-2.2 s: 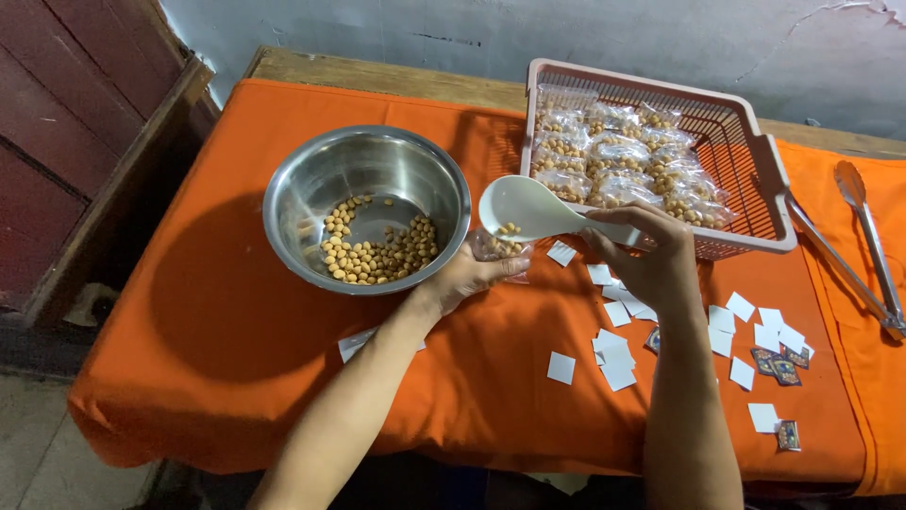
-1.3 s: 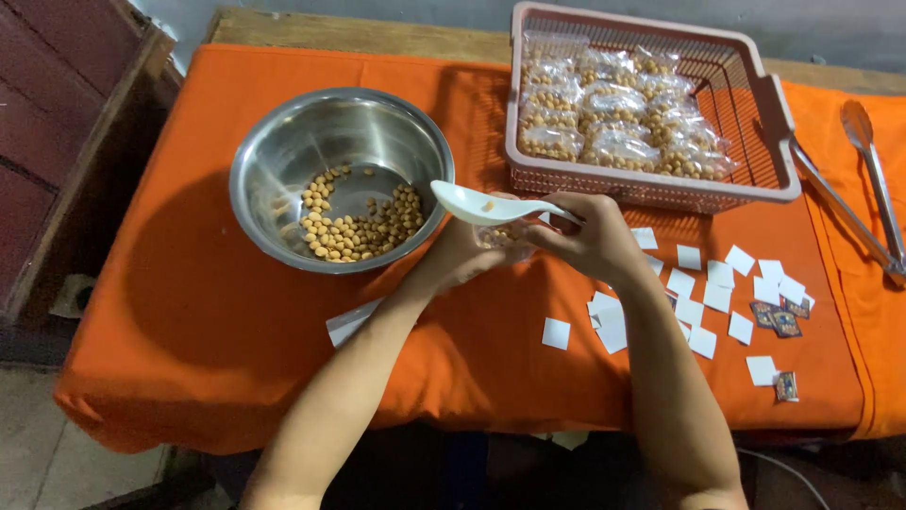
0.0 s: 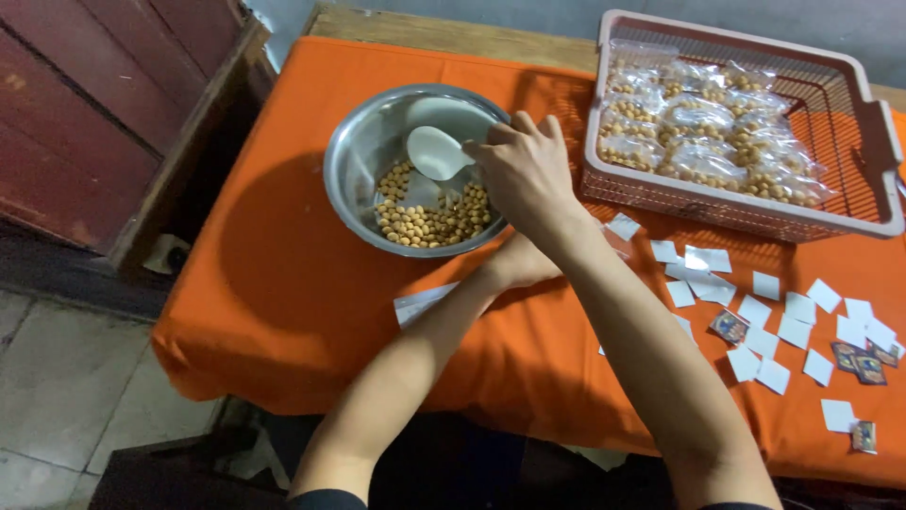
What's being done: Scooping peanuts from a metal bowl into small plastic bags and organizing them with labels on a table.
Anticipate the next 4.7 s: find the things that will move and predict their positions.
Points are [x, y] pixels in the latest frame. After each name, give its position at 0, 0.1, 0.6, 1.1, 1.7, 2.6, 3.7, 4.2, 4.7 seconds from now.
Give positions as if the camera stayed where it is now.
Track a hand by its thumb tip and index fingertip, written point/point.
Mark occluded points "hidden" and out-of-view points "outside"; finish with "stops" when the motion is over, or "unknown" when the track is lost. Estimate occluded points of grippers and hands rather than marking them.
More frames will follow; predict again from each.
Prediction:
white plastic scoop: [447, 153] [413, 176] [470, 197] [598, 177] [624, 193] [626, 193] [479, 200] [437, 191] [437, 191]
small clear plastic bag of peanuts: [612, 244] [615, 247] [568, 241] [573, 233] [572, 230] [572, 228] [573, 255] [579, 244] [587, 233]
left hand: [584, 256]/[571, 246] [581, 263]/[569, 256] [593, 244]/[575, 222] [604, 242]/[609, 224] [594, 262]/[585, 225] [593, 257]/[579, 222] [599, 258]/[600, 221] [605, 281]/[609, 209] [594, 268]/[599, 212]
right hand: [481, 168]/[473, 158] [462, 185]/[451, 179] [526, 200]/[508, 184] [656, 197]/[651, 171] [665, 215]/[670, 196] [668, 220]/[678, 203] [520, 201]/[523, 173] [601, 235]/[599, 208] [598, 236]/[605, 195]

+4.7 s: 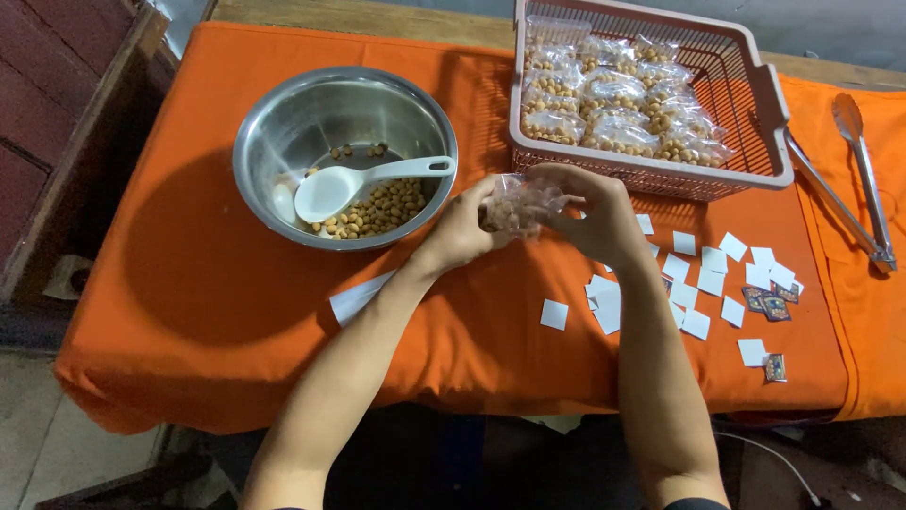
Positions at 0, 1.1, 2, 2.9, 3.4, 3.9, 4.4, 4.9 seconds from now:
white plastic scoop: [361, 180] [361, 180] [384, 158] [526, 155] [581, 165] [577, 176] [585, 149] [404, 149]
small clear plastic bag of peanuts: [518, 208] [524, 219] [502, 219] [510, 211] [516, 222] [516, 219] [513, 210] [494, 217]
left hand: [528, 243]/[528, 187] [545, 252]/[542, 203] [539, 244]/[524, 202] [532, 246]/[521, 199] [535, 256]/[534, 215] [531, 249]/[525, 212] [535, 238]/[528, 194] [523, 229]/[498, 224]
right hand: [527, 211]/[530, 169] [540, 194]/[538, 174] [424, 162]/[433, 160] [576, 164]/[576, 138] [626, 181]/[624, 155] [623, 193]/[621, 174] [620, 185]/[627, 173] [448, 151]/[440, 154]

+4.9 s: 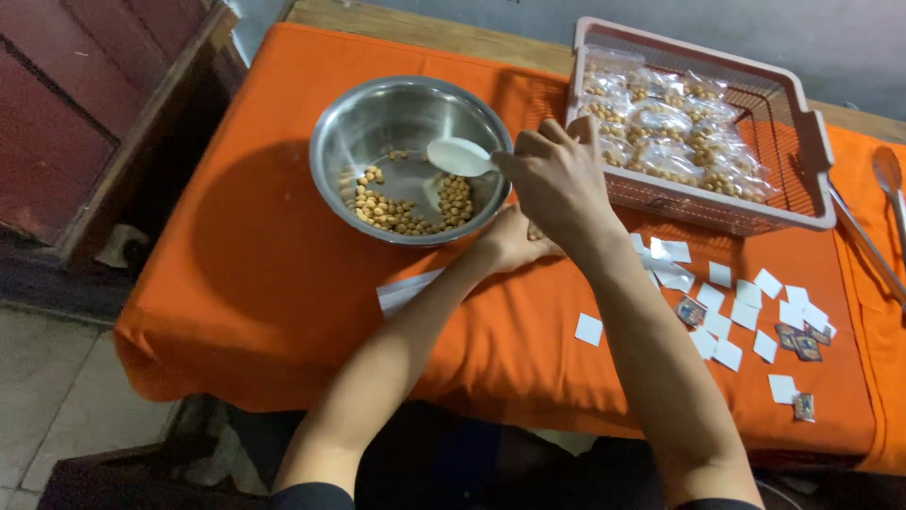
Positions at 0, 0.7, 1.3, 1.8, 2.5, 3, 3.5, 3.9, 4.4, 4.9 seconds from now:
white plastic scoop: [470, 157] [460, 196] [624, 183] [619, 164] [409, 201] [581, 181] [636, 202] [521, 177] [467, 174] [467, 174]
small clear plastic bag of peanuts: [538, 231] [554, 237] [559, 236] [560, 230] [563, 234] [566, 238] [564, 242] [565, 239] [573, 245] [586, 251]
left hand: [565, 246]/[541, 238] [570, 261]/[550, 229] [579, 270]/[584, 226] [570, 266]/[577, 221] [552, 254]/[544, 212] [574, 267]/[573, 230] [572, 277]/[575, 243] [579, 277]/[582, 228] [595, 287]/[594, 229] [602, 290]/[598, 250]
right hand: [512, 163]/[505, 165] [512, 192]/[498, 180] [672, 207]/[671, 179] [661, 194]/[669, 172] [448, 201]/[431, 184] [658, 206]/[653, 179] [696, 233]/[698, 211] [581, 196]/[584, 173] [579, 250]/[606, 181] [602, 222]/[599, 210]

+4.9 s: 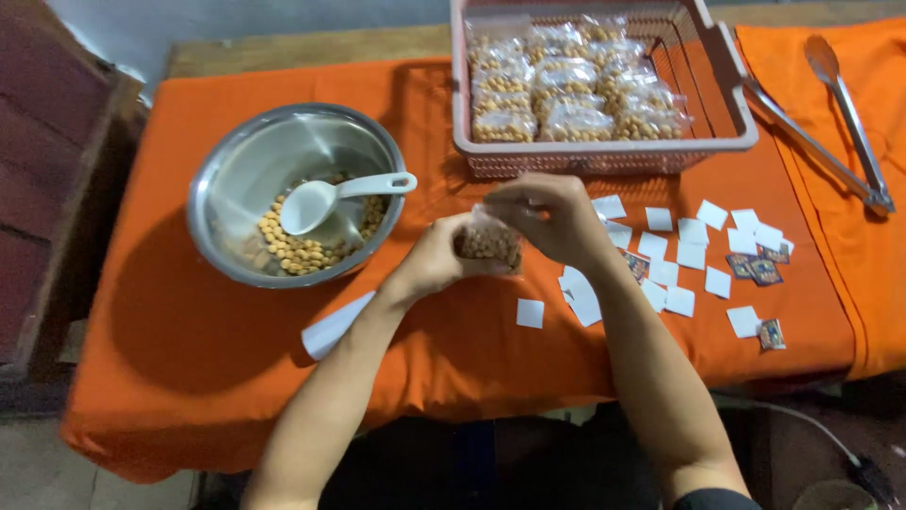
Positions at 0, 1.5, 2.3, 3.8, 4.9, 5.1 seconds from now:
left hand: [517, 276]/[509, 234] [503, 229]/[492, 201] [503, 234]/[491, 205] stops
right hand: [492, 208]/[484, 198] [623, 282]/[633, 259] [619, 274]/[622, 263] [620, 268]/[619, 271] [700, 251]/[700, 229] [699, 249]/[685, 216]

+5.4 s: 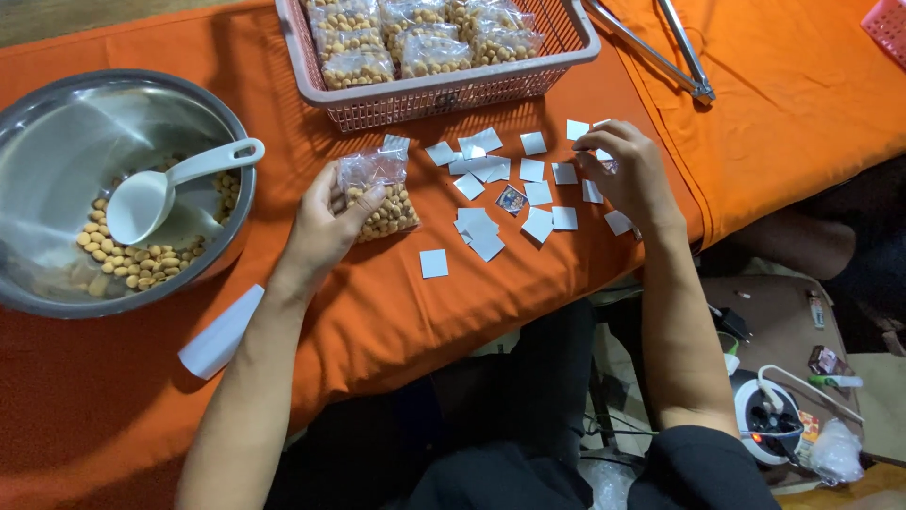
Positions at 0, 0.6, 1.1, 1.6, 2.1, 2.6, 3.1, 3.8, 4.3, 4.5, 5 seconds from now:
right hand: [577, 154]/[572, 146] [539, 232]/[537, 216] [578, 186]/[574, 169] [550, 185]/[550, 182] [583, 170]/[590, 154] [578, 173]/[572, 153] [579, 169]/[574, 155] stops

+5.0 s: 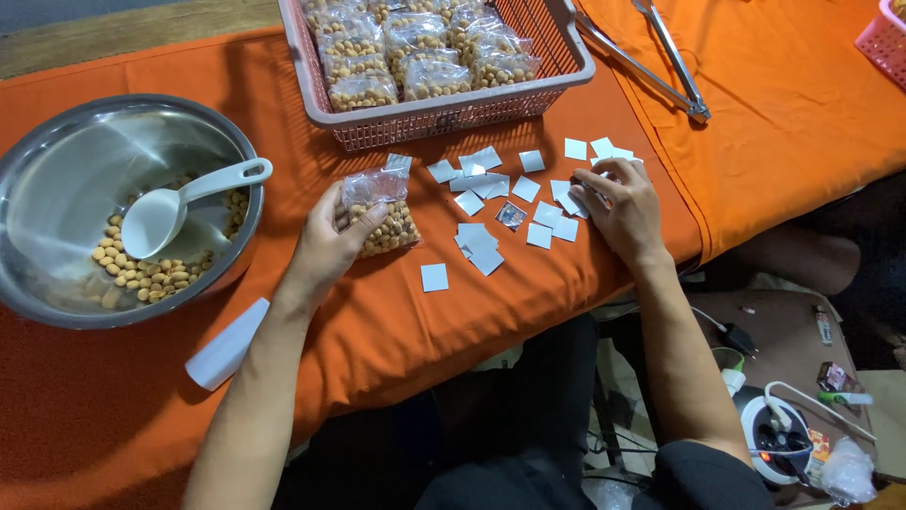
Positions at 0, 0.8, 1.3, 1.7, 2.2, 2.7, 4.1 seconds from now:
small square printed label with white back: [579, 181] [581, 183] [598, 191] [618, 188] [446, 237] [370, 241] hidden
left hand: [395, 207]/[378, 184] [395, 208]/[378, 185] [393, 207]/[378, 187] [395, 208]/[378, 186] [373, 197]/[364, 180] [369, 198]/[358, 178] [391, 231]/[352, 157]
right hand: [575, 187]/[577, 174] [574, 186]/[581, 176] [577, 189]/[589, 186] [585, 197]/[598, 187] [459, 235]/[459, 202] [380, 240]/[389, 206] [384, 253]/[370, 189]

